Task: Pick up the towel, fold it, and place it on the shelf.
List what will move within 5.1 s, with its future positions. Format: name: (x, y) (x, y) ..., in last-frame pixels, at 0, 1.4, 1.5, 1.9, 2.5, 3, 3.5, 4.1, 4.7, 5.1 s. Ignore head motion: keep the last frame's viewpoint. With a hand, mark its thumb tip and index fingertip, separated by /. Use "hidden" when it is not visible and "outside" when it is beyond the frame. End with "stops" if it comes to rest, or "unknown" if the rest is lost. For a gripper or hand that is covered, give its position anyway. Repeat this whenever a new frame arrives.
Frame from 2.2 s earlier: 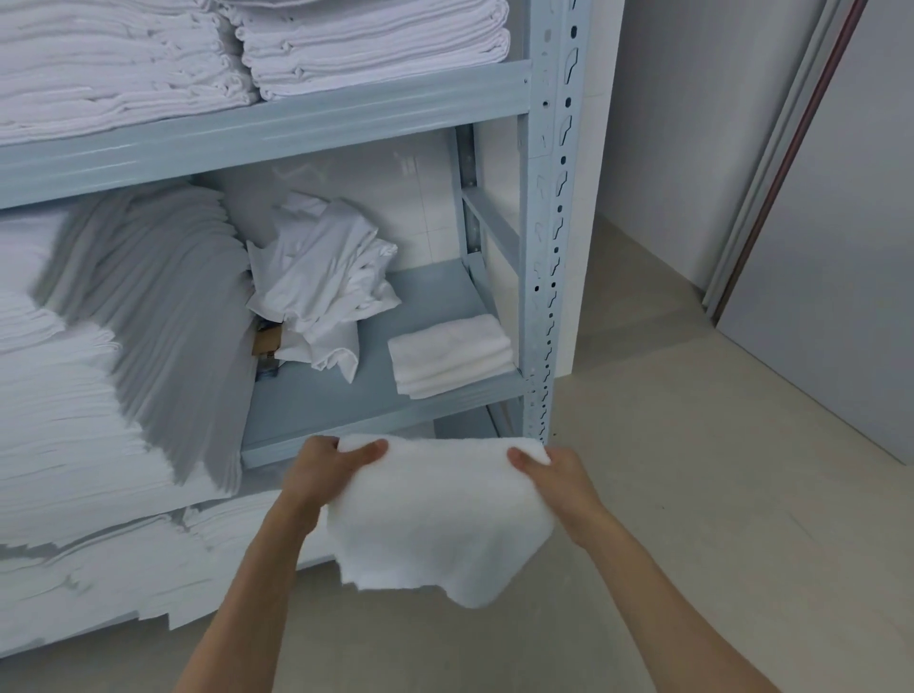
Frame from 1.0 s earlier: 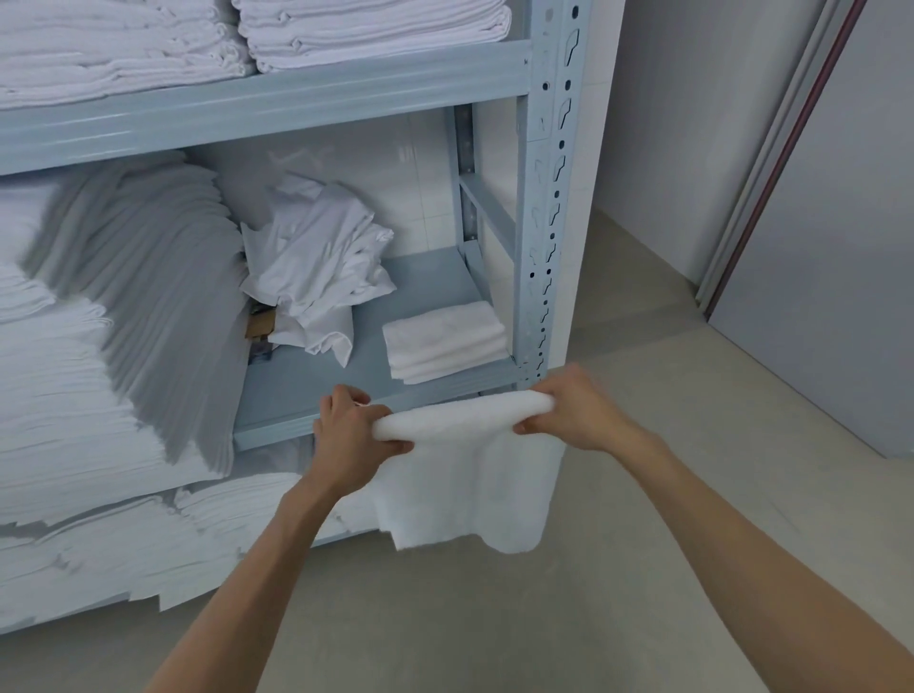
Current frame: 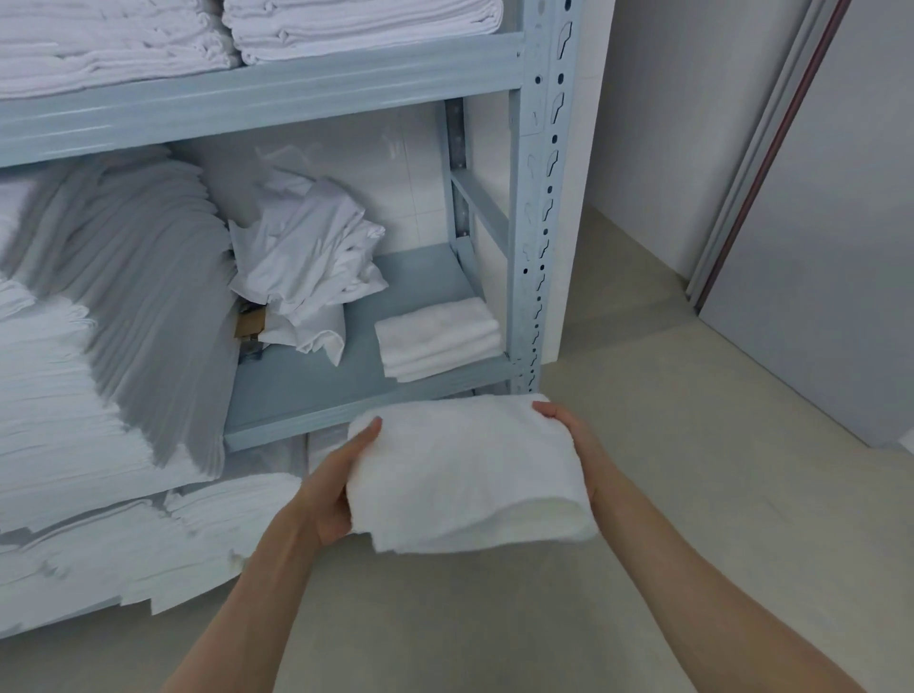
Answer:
white towel: (468, 472) (482, 421) (484, 427) (457, 378) (426, 291) (436, 314) (428, 310) (436, 316) stops
left hand: (382, 420)/(410, 437) (383, 413)/(408, 420) (387, 419)/(413, 425) (353, 368)/(393, 377) (388, 293)/(381, 301) (399, 306)/(392, 316) (396, 312)/(368, 300) (429, 310)/(418, 305) (400, 272)/(389, 265) (408, 299)/(412, 295)
right hand: (530, 411)/(505, 426) (560, 397)/(547, 400) (560, 399)/(546, 402) (538, 323)/(504, 339) (467, 276)/(468, 279) (472, 291)/(487, 289) (467, 285)/(466, 261) (445, 309)/(450, 295) (440, 275)/(444, 259) (490, 280)/(481, 275)

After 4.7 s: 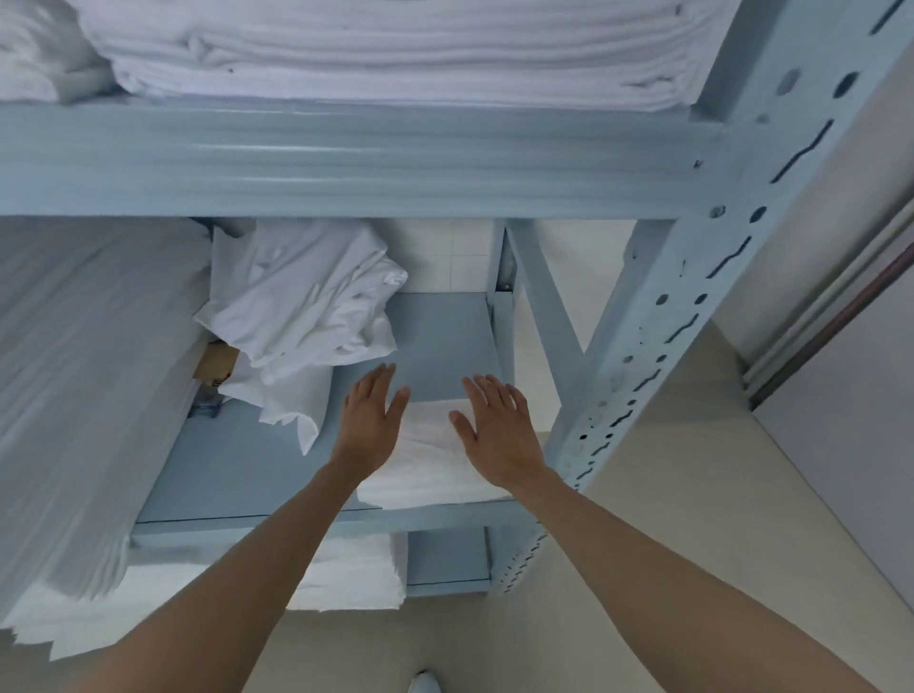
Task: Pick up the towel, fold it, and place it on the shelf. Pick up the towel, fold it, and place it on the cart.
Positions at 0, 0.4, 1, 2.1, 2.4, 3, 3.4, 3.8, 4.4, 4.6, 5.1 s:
white towel: (431, 440) (431, 440) (431, 440) (431, 440) (435, 441) (438, 450) (436, 452) (434, 456) (434, 497) (478, 541) outside
stack of folded white towels: (436, 489) (436, 489) (436, 489) (436, 489) (441, 490) (436, 492) hidden hidden hidden hidden outside
left hand: (401, 387)/(390, 365) (384, 516)/(398, 489) (296, 541)/(343, 523) (371, 405)/(392, 413) (380, 425)/(356, 417) (395, 433)/(376, 442) (383, 433)/(383, 448) (376, 437)/(384, 449) (372, 484)/(383, 492) (407, 529)/(419, 532) outside/(817, 682)
right hand: (457, 409)/(468, 376) (529, 499)/(518, 465) (534, 527)/(517, 505) (525, 421)/(522, 409) (492, 423)/(525, 410) (483, 425)/(493, 443) (482, 431)/(488, 454) (478, 435)/(481, 461) (495, 491)/(491, 502) (562, 560)/(546, 563) outside

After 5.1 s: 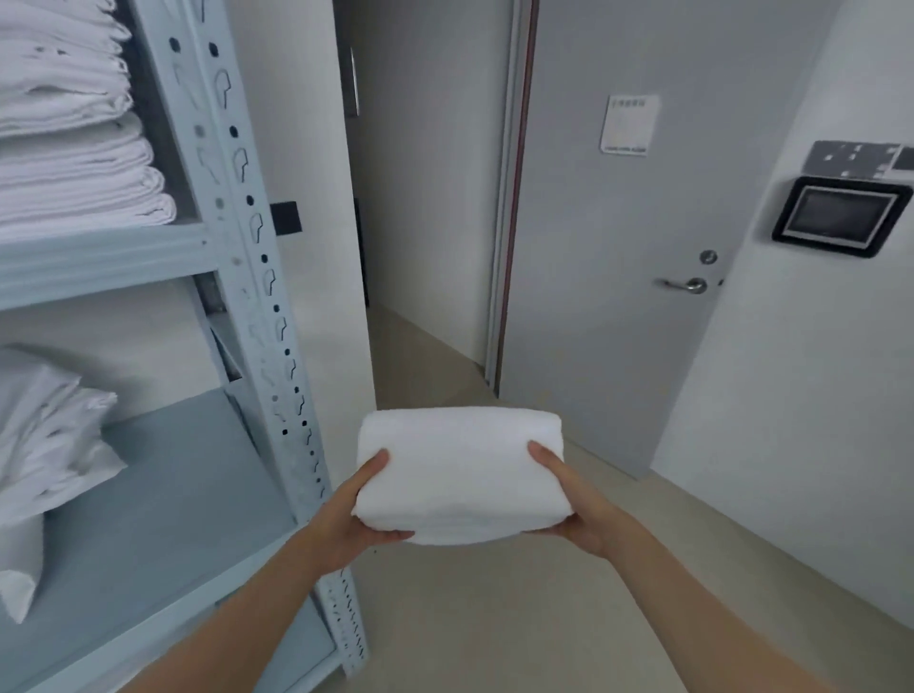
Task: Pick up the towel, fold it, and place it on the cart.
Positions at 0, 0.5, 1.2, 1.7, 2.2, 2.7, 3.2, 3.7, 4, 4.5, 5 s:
white towel: (460, 460) (525, 382) (563, 273) (543, 246) (502, 221) (461, 212) (433, 203) (416, 188) (407, 188) (384, 184) (353, 184)
stack of folded white towels: (461, 529) (525, 428) (564, 302) (550, 269) (505, 239) (466, 227) (438, 215) (418, 200) (409, 198) (388, 193) (358, 192)
left hand: (395, 455)/(407, 465) (478, 369)/(483, 385) (532, 265)/(531, 279) (517, 240)/(512, 254) (481, 214)/(478, 228) (446, 205)/(440, 219) (421, 195)/(414, 210) (402, 181)/(401, 192) (394, 181)/(392, 191) (374, 177)/(370, 187) (342, 179)/(341, 188)
right hand: (531, 444)/(521, 458) (580, 371)/(571, 389) (604, 266)/(592, 280) (573, 239)/(562, 252) (525, 216)/(519, 226) (479, 208)/(473, 219) (448, 197)/(443, 208) (430, 185)/(428, 194) (420, 184)/(418, 191) (395, 181)/(393, 190) (363, 180)/(362, 188)

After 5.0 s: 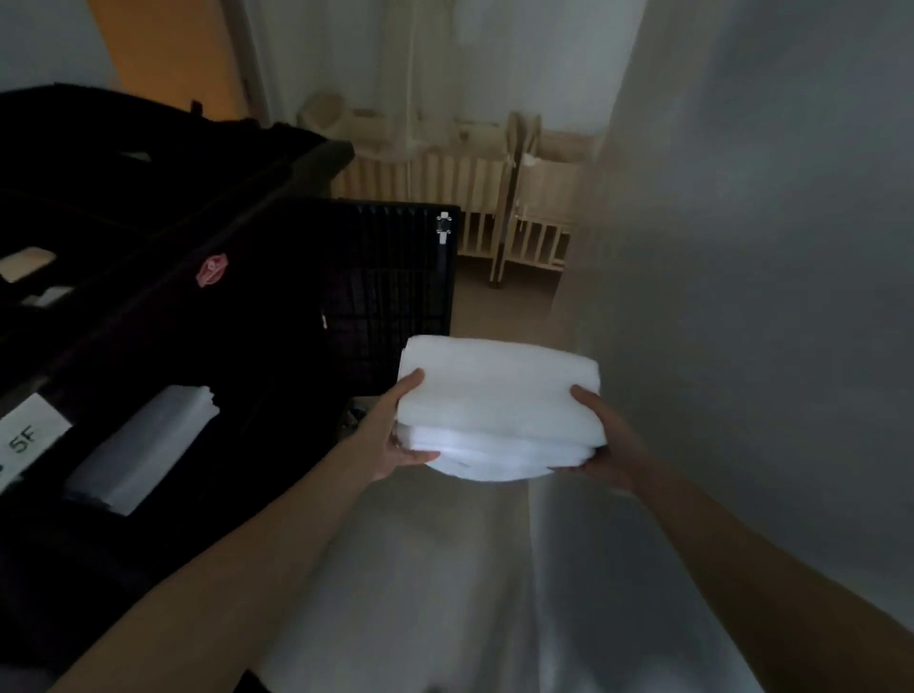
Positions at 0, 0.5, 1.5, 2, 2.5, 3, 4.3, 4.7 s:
white towel: (500, 391) (350, 336) (191, 364) (180, 341) (157, 359) (145, 372) (157, 367) (157, 367)
stack of folded white towels: (494, 454) (368, 386) (232, 399) (206, 372) (167, 380) (160, 393) (175, 385) (175, 385)
left hand: (432, 375)/(429, 391) (291, 353)/(293, 380) (149, 432)/(152, 456) (137, 413)/(125, 427) (84, 493)/(103, 474) (46, 453)/(54, 447) (109, 398)/(71, 392) (106, 394)/(75, 394)
right hand: (566, 391)/(554, 401) (394, 329)/(391, 348) (238, 355)/(234, 379) (210, 334)/(201, 358) (183, 337)/(163, 352) (159, 349)/(153, 372) (151, 395)/(112, 369) (160, 378)/(130, 347)

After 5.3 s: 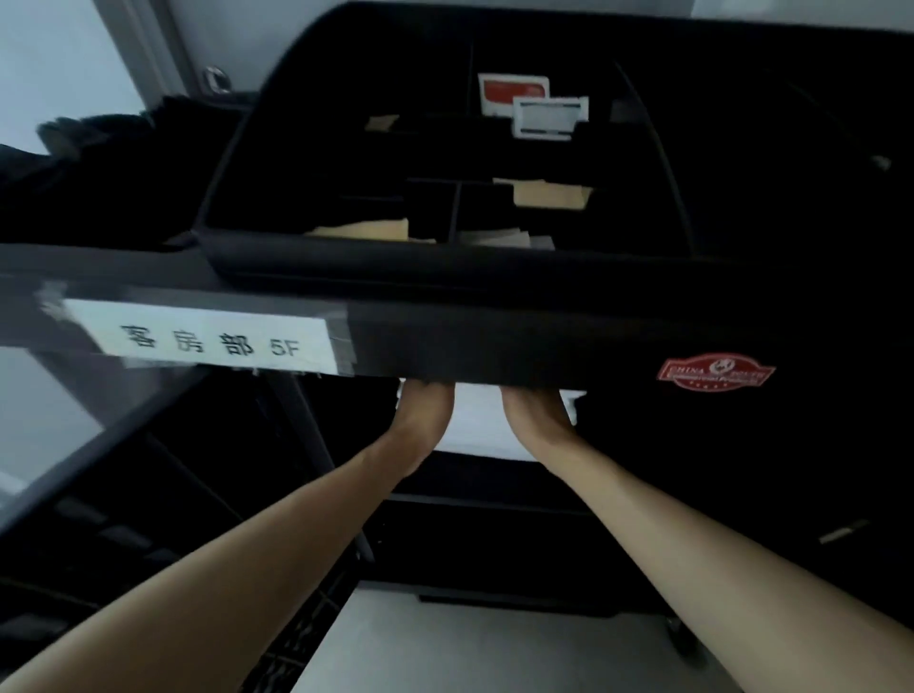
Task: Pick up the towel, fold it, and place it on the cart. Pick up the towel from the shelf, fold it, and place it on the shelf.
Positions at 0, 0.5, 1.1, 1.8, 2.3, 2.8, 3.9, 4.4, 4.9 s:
left hand: (446, 369)/(448, 364) (332, 393)/(349, 390) unknown
right hand: (492, 368)/(493, 382) (365, 408)/(370, 400) outside unknown

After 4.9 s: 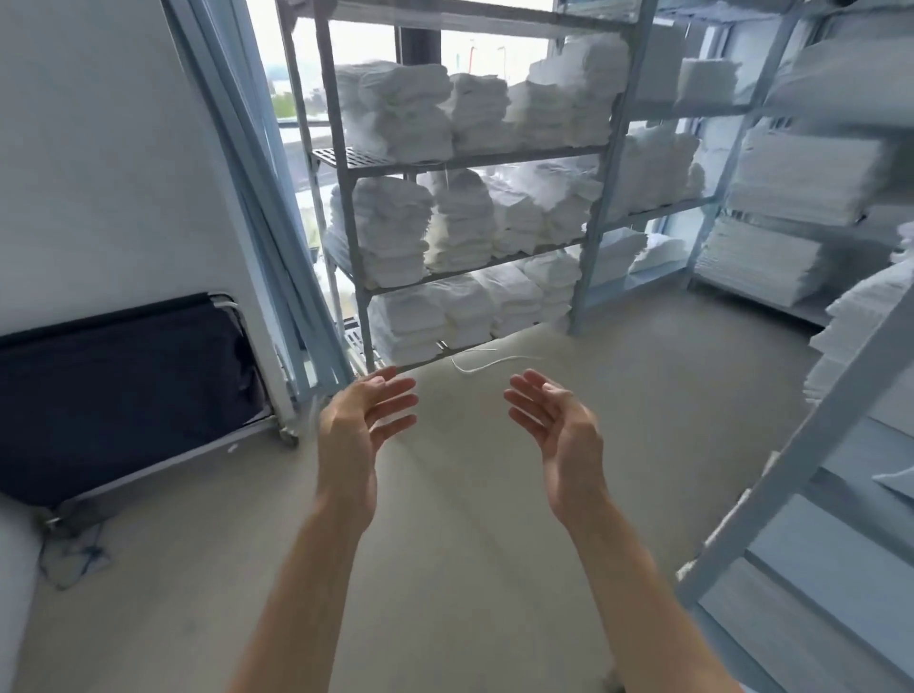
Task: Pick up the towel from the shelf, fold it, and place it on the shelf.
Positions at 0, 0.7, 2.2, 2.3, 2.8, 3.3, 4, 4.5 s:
left hand: (376, 387)/(401, 374) (517, 248)/(531, 248) (846, 276)/(853, 284) (862, 283)/(869, 291) outside outside outside outside
right hand: (543, 392)/(522, 376) (600, 266)/(591, 261) (869, 304)/(868, 304) (884, 313)/(882, 312) outside outside outside outside

